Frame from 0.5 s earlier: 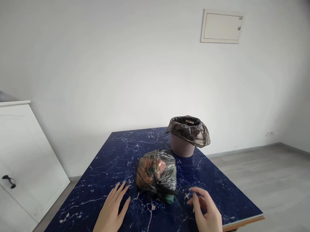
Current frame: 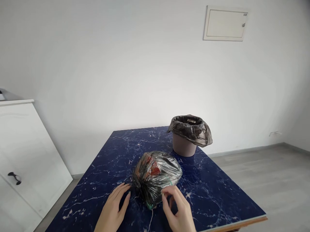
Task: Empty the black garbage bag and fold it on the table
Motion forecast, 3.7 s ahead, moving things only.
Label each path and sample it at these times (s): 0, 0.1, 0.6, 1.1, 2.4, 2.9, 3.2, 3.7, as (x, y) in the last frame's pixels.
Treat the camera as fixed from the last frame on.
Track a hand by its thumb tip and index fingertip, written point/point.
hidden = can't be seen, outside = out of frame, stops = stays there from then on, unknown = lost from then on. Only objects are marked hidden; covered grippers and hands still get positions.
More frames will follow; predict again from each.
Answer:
black garbage bag: (157, 176) (157, 176) (159, 174) (157, 173) (154, 174) (153, 174) (148, 185) (143, 189)
left hand: (130, 195)/(132, 186) (131, 194)/(133, 185) (145, 184)/(143, 194) (150, 194)/(150, 201) (131, 189)/(137, 180) (133, 177)/(136, 177) (122, 161)/(122, 161) (122, 200)/(127, 198)
right hand: (164, 196)/(160, 196) (159, 196)/(155, 191) (157, 197)/(157, 189) (154, 200)/(156, 204) (152, 208)/(153, 201) (156, 205)/(157, 210) (152, 226)/(152, 225) (163, 231)/(163, 208)

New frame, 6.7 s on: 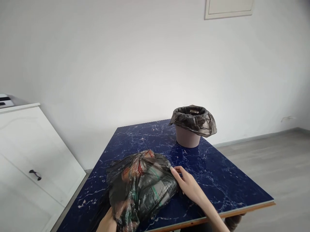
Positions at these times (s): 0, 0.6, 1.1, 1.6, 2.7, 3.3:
black garbage bag: (141, 188) (145, 185) (146, 186) (147, 186) (150, 191) (148, 188)
clear water bottle with teal cap: (159, 195) (159, 195) (159, 195) (153, 196) (157, 211) (144, 211)
right hand: (172, 169)/(171, 175) (184, 170)/(188, 180) (185, 173)/(189, 182) (187, 172)/(190, 182) stops

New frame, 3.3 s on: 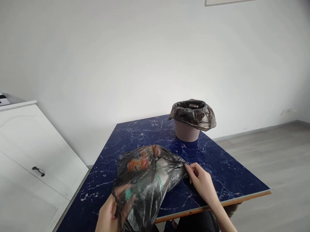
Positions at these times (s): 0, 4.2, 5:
black garbage bag: (147, 182) (155, 185) (155, 186)
clear water bottle with teal cap: (143, 203) (99, 156) (100, 155)
left hand: (131, 197)/(130, 187) (99, 143)/(93, 143) (114, 206)/(119, 205)
right hand: (186, 165)/(189, 175) (199, 162)/(198, 170) (197, 163)/(198, 171)

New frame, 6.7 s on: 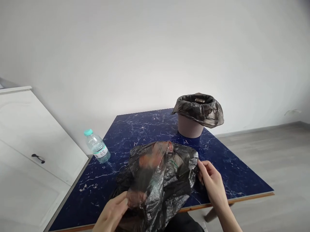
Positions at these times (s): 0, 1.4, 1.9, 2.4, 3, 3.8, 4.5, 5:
clear water bottle with teal cap: (170, 169) hidden hidden hidden (115, 145) stops
right hand: (198, 161)/(198, 169) (207, 158)/(205, 167) (214, 159)/(211, 166) (212, 160)/(209, 167) (208, 160)/(206, 166) stops

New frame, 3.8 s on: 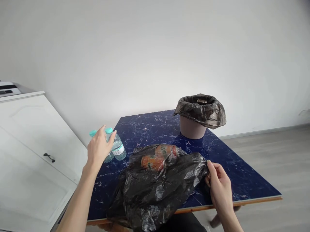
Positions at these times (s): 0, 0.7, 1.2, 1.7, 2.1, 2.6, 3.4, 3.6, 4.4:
orange soda can: (153, 162) (153, 162) (153, 162) (153, 162) (150, 164) (125, 172) (93, 169) (96, 167) (99, 167)
left hand: (115, 132)/(106, 126) (123, 192)/(120, 198) (130, 191)/(128, 200) (140, 189)/(145, 170) (150, 168)/(152, 155) (120, 178)/(121, 161) (94, 166)/(82, 153) (98, 163)/(85, 149) (105, 177)/(103, 168)

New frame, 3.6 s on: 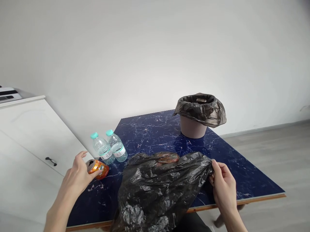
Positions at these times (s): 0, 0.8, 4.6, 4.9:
black garbage bag: (160, 189) (160, 188) (175, 188) (175, 189)
orange soda can: (167, 159) (167, 159) (94, 166) (108, 164)
left hand: (99, 165)/(86, 152) (107, 179)/(105, 170) (92, 172)/(84, 162) (107, 168)/(102, 156)
right hand: (213, 160)/(210, 166) (212, 161)/(210, 167) (227, 164)/(228, 169) (226, 164)/(230, 173)

